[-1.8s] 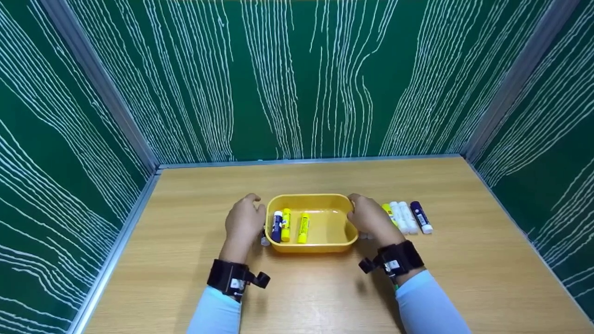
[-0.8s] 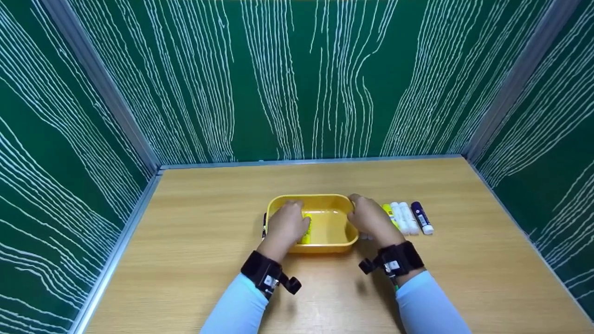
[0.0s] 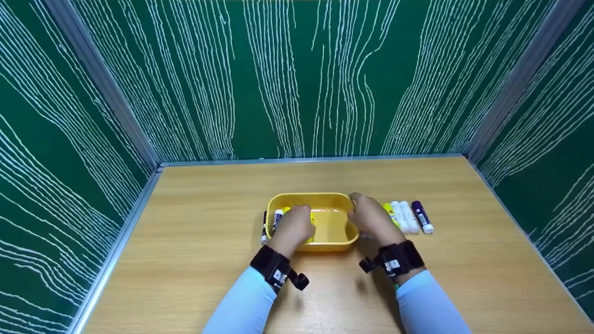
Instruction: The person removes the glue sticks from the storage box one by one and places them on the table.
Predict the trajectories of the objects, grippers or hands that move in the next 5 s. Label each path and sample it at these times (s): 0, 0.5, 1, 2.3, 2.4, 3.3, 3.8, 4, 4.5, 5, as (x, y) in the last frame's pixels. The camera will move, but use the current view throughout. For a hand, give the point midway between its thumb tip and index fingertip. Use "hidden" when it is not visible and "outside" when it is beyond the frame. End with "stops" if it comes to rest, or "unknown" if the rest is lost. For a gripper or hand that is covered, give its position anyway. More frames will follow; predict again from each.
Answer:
yellow glue stick: (311, 227) (310, 224) (306, 218) (254, 209) (254, 214) (259, 224) stops
left hand: (321, 221) (322, 218) (319, 207) (266, 196) (266, 200) (273, 209) (273, 210) (272, 206) (285, 195) (303, 203)

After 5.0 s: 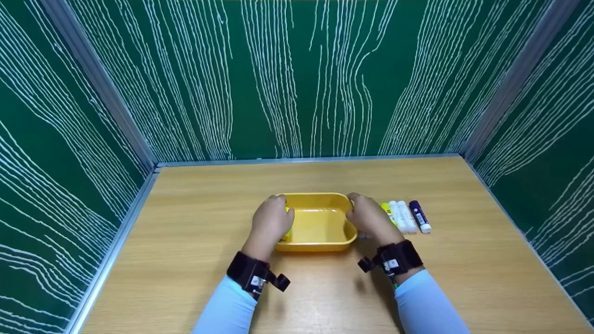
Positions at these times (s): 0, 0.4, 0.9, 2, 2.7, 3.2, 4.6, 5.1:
yellow glue stick: (287, 231) hidden hidden (297, 220) (274, 197) (250, 204) (248, 225) (248, 225)
left hand: (301, 204) (304, 211) (302, 214) (308, 218) (287, 190) (264, 196) (263, 206) (291, 210)

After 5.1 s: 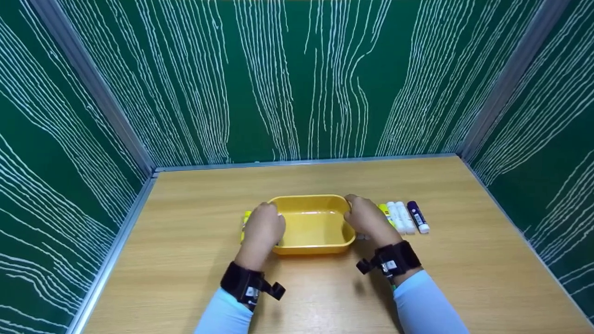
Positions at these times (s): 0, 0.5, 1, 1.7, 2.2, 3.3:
dark blue glue stick with white end: hidden hidden hidden (286, 211) (245, 201) (238, 227)
left hand: (289, 212) (298, 222) (297, 221) (301, 205) (260, 195) (247, 215)

